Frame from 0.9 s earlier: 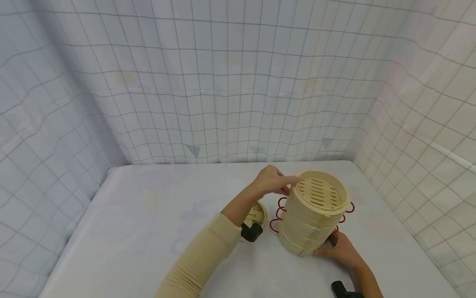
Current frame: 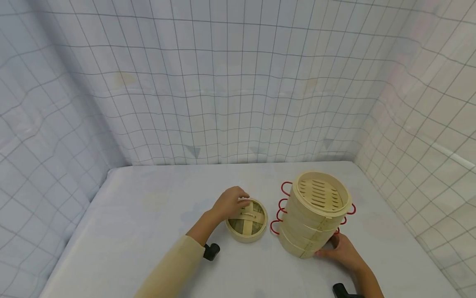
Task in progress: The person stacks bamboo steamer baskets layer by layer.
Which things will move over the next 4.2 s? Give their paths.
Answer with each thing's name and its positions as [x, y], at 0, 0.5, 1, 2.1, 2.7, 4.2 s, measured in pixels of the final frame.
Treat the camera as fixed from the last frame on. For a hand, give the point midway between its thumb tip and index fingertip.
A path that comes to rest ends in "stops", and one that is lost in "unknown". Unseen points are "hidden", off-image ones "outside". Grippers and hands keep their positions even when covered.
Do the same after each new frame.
round woven bamboo steamer lid: [248, 219] [248, 218] [248, 218] [251, 178] [284, 157] hidden
left hand: [243, 200] [242, 211] [242, 214] [243, 173] [276, 148] unknown

